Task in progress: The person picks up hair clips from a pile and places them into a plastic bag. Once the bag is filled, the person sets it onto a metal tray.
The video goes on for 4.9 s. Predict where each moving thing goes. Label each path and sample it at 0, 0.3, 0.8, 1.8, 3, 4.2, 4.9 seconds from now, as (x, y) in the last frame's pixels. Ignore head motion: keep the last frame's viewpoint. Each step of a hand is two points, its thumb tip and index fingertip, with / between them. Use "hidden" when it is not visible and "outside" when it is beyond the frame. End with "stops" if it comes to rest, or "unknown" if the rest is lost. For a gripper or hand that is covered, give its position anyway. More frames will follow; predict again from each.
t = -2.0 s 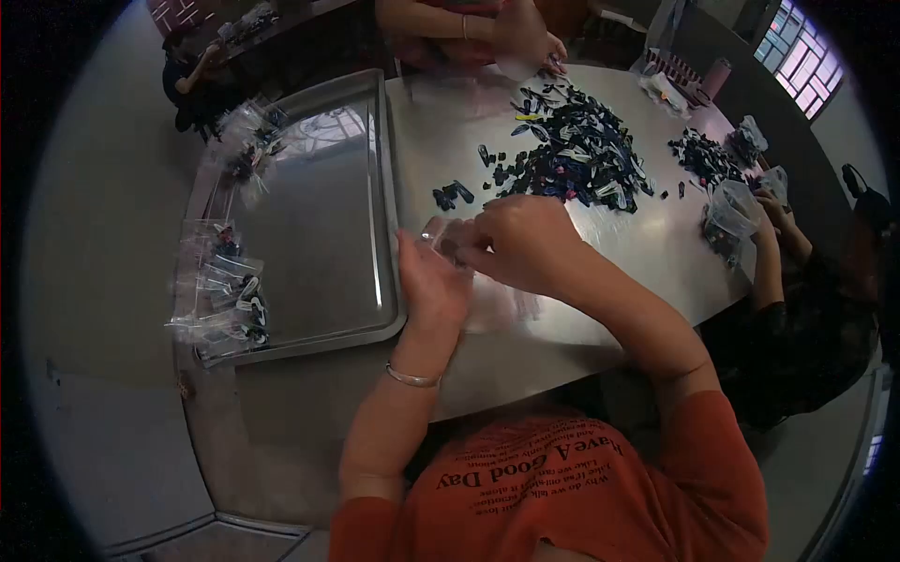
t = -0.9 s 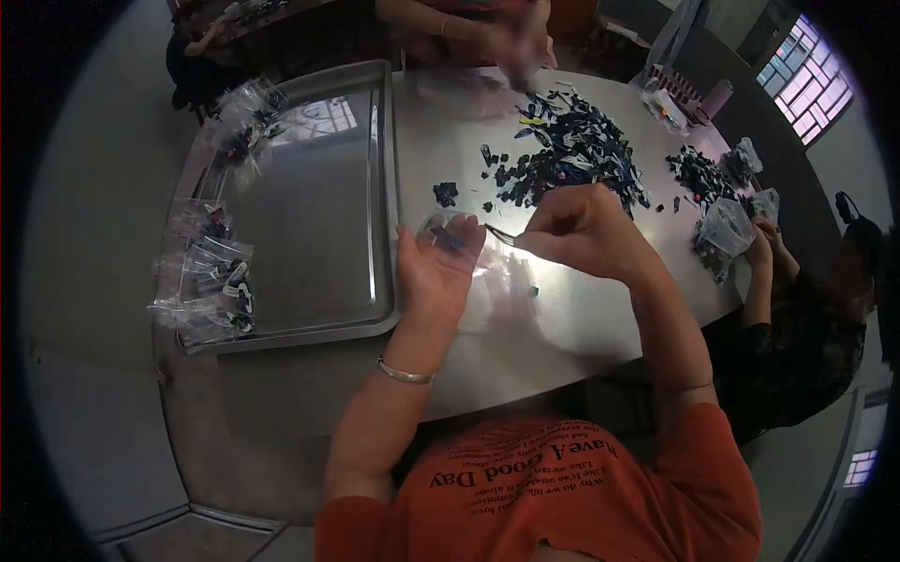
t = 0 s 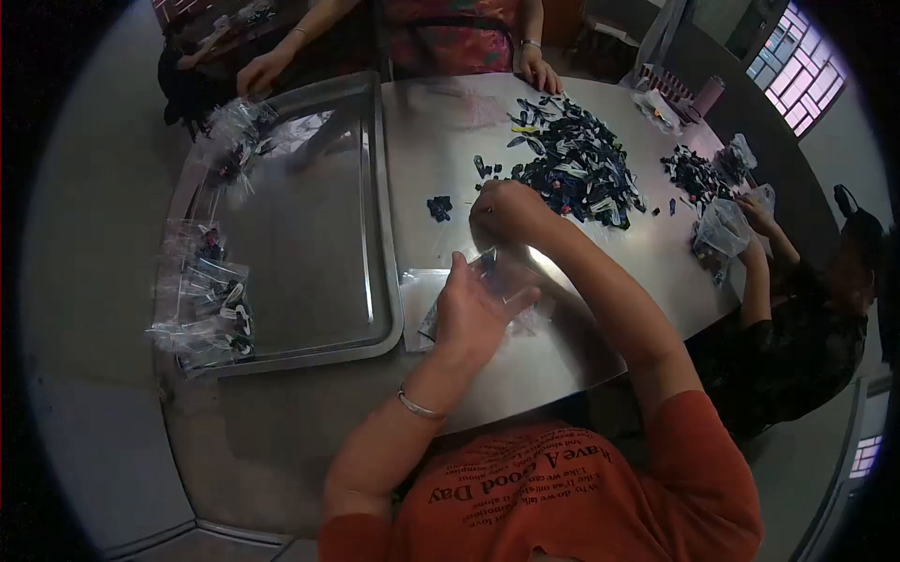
clear plastic zip bag: (491, 273) (485, 269) (477, 265) (464, 274) (456, 275) (460, 239) (461, 243)
small black claw clips: (442, 207) (442, 205) (452, 197) (472, 195) hidden hidden hidden
left hand: (456, 253)/(500, 257) (451, 251)/(495, 254) (435, 250)/(480, 246) (426, 253)/(473, 243) (412, 252)/(463, 238) (458, 246)/(469, 230) (477, 242)/(467, 227)
right hand: (483, 218)/(476, 209) (457, 203)/(438, 196) (457, 204)/(448, 195) (485, 204)/(483, 197) (510, 265)/(516, 240) (511, 171)/(497, 140) (499, 190)/(485, 165)

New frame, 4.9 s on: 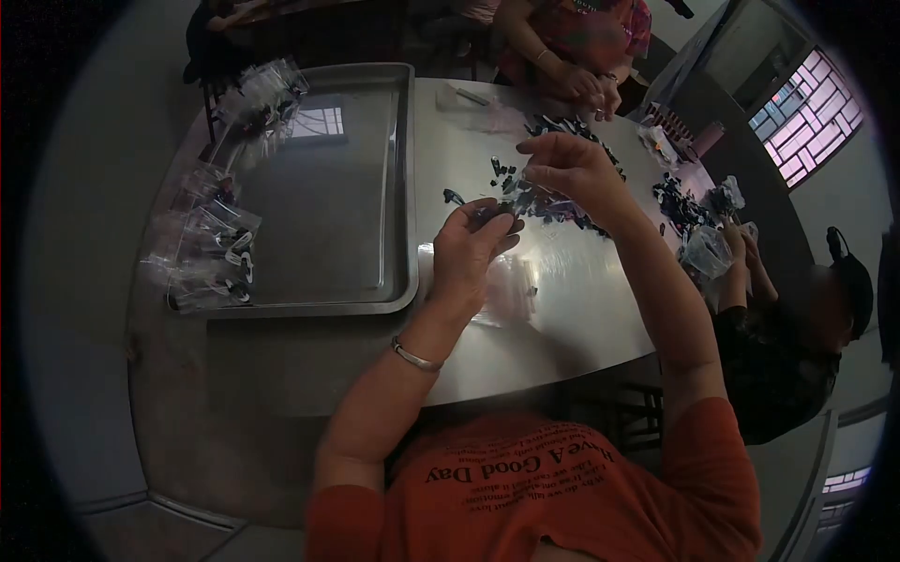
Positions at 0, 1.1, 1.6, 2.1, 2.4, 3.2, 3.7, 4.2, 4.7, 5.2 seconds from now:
clear plastic zip bag: (506, 201) (278, 169) (213, 183) (225, 183) stops
clear plastic zip bag: hidden hidden hidden hidden hidden (476, 276) (550, 225) (533, 225) (509, 220) (501, 194)
left hand: (504, 216)/(494, 204) (274, 163)/(269, 167) (215, 189)/(199, 195) (265, 205)/(260, 187) (261, 229)/(251, 220) (459, 298)/(443, 281) (472, 283)/(460, 253) (523, 206)/(520, 210) (506, 208)/(503, 222) (509, 212)/(508, 217)
right hand: (531, 174)/(520, 153) (545, 214)/(539, 200) (549, 244)/(545, 236) (553, 241)/(548, 235) (549, 246)/(542, 239) (496, 287)/(495, 281) (571, 241)/(573, 238) (580, 196)/(539, 218) (533, 235)/(524, 240) (547, 228)/(540, 239)

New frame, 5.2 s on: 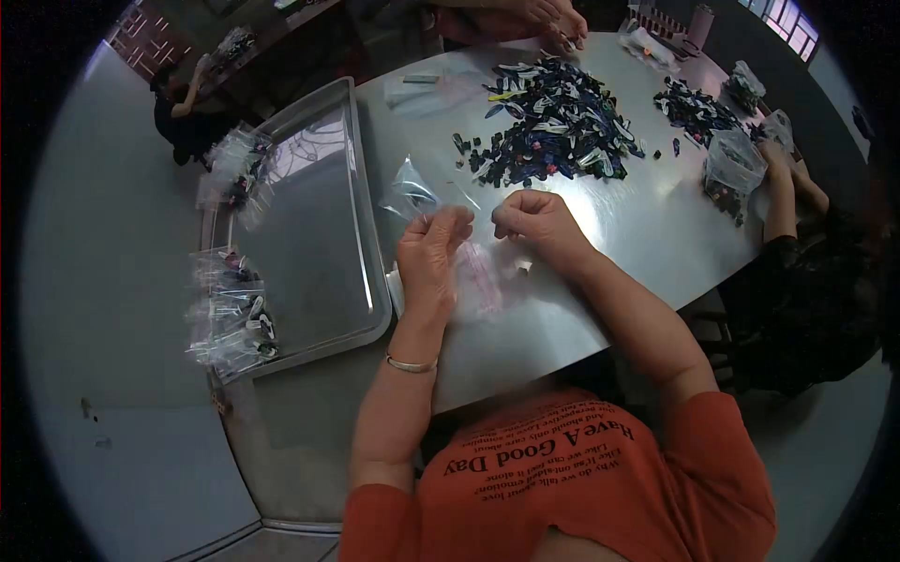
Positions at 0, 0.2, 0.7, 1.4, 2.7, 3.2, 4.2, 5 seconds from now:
clear plastic zip bag: (433, 194) (438, 190) (458, 222) (434, 232) (445, 227) (438, 236) (472, 246) (456, 241)
left hand: (448, 209)/(452, 214) (449, 210)/(449, 212) (445, 211)/(452, 210) (421, 210)/(445, 193) (414, 211)/(463, 194) (390, 211)/(430, 201) (424, 219)/(473, 215) (404, 223)/(457, 214)
right hand: (497, 210)/(498, 222) (492, 221)/(498, 224) (486, 251)/(466, 209) (480, 264)/(453, 227) (469, 248)/(456, 226) (469, 267)/(449, 243) (477, 179)/(484, 171) (477, 253)/(475, 245)

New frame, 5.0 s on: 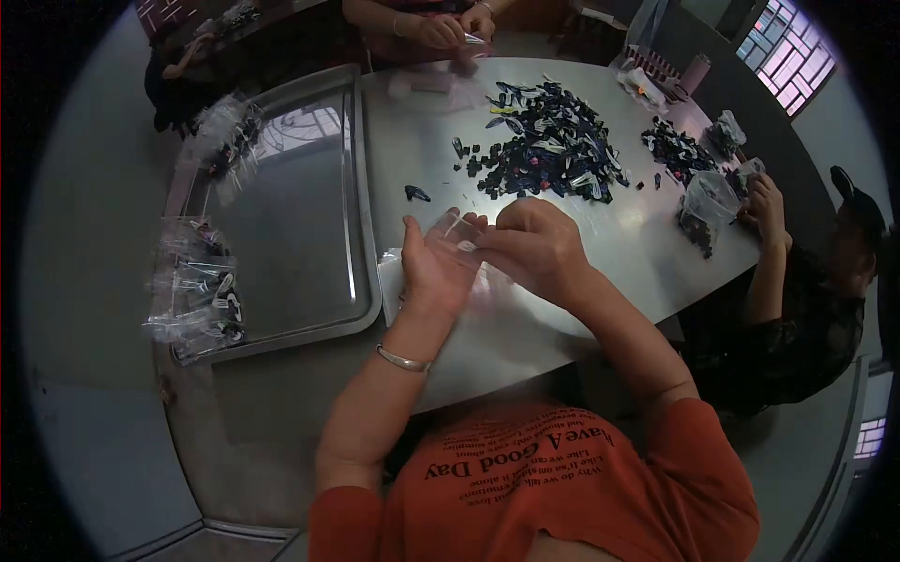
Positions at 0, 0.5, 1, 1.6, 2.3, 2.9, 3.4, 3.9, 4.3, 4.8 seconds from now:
white snap hair clip: (468, 246) (458, 248) (450, 245) (442, 239) (450, 241) (447, 241) (456, 243) (437, 234) (446, 239) (448, 238)
navy blue snap hair clip: (416, 194) (417, 192) (499, 206) (443, 234) (449, 233) (447, 234) (457, 236) (441, 231) (450, 235) (450, 234)
dark blue snap hair clip: hidden hidden hidden hidden (530, 170) (530, 188) (473, 244) (448, 240) (456, 244) (456, 243)
right hand: (487, 249)/(489, 240) (426, 197)/(428, 187) (521, 215)/(524, 214) (512, 227)/(521, 225) (529, 188)/(529, 179) (535, 200)/(530, 178) (493, 247)/(494, 241) (538, 209)/(536, 199) (479, 185)/(472, 159) (469, 172)/(464, 163)

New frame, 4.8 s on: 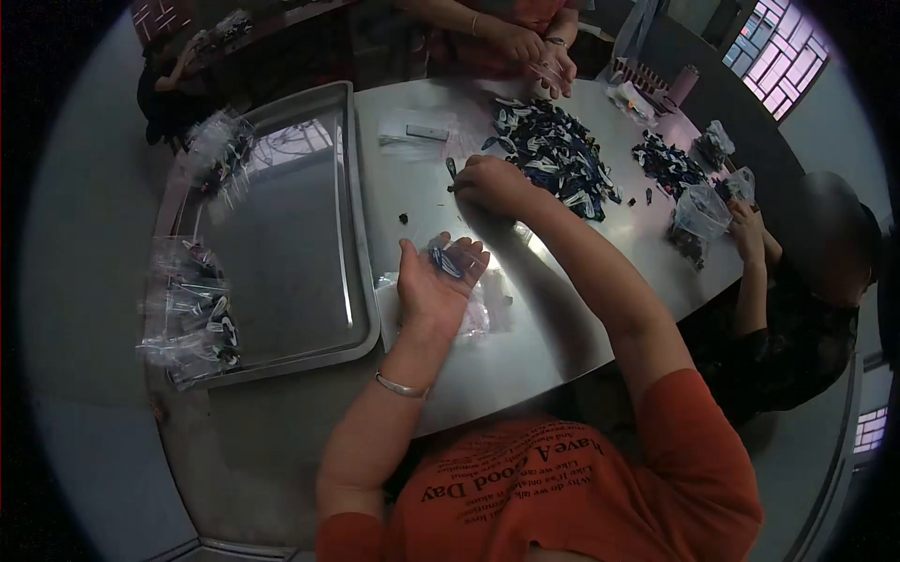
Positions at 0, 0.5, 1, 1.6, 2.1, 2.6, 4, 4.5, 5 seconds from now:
clear plastic zip bag: (450, 261) (438, 256) (437, 255) (421, 256) (452, 223) (442, 235) (185, 205) (190, 229) (187, 273)
left hand: (403, 238)/(448, 236) (392, 242)/(438, 234) (386, 248)/(439, 240) (381, 248)/(437, 228) (411, 230)/(432, 217) (430, 234)/(428, 214) (190, 216)/(181, 225) (191, 227)/(165, 211) (212, 281)/(204, 255)
right hand: (464, 194)/(459, 184) (471, 182)/(467, 167) (467, 264)/(452, 246) (464, 245)/(459, 233) (502, 196)/(501, 161) (481, 185)/(455, 149) (522, 239)/(517, 228) (519, 248)/(514, 238) (517, 257)/(511, 247)

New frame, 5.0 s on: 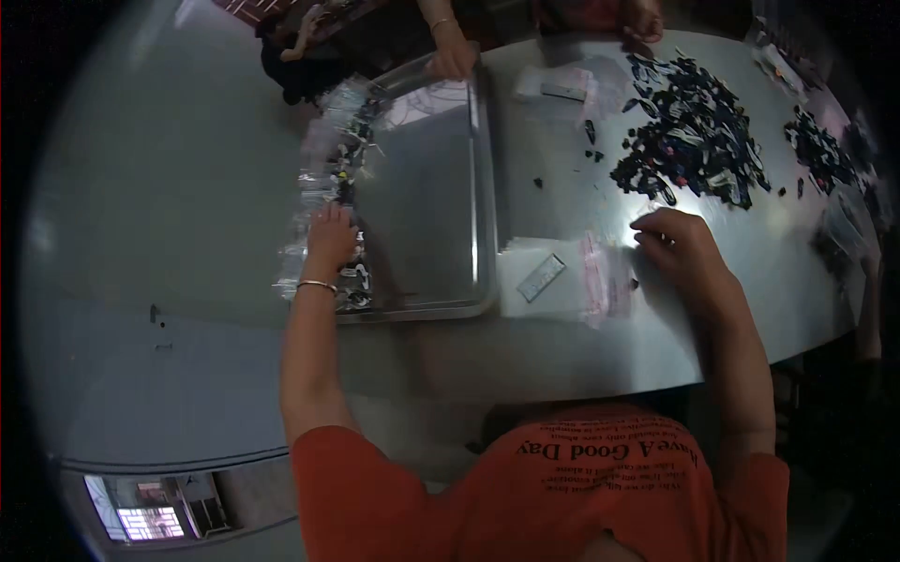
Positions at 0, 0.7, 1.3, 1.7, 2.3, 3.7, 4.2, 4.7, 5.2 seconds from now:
clear plastic zip bag: hidden (569, 271) (629, 194) (620, 204) (624, 221) (618, 223) (633, 227) (789, 155) (631, 162)
left hand: (350, 231)/(342, 208) (549, 287)/(537, 266) (621, 240)/(592, 197) (611, 215)/(609, 222) (623, 231)/(629, 246) (632, 255)/(624, 239) (654, 274)/(637, 235) (623, 243)/(629, 243) (588, 214)/(600, 196)
right hand: (645, 240)/(640, 227) (586, 287)/(585, 277) (656, 193)/(646, 196) (674, 184)/(647, 200) (645, 214)/(648, 228) (643, 222)/(645, 215) (631, 247)/(624, 227) (755, 170)/(796, 159) (646, 223)/(659, 182)

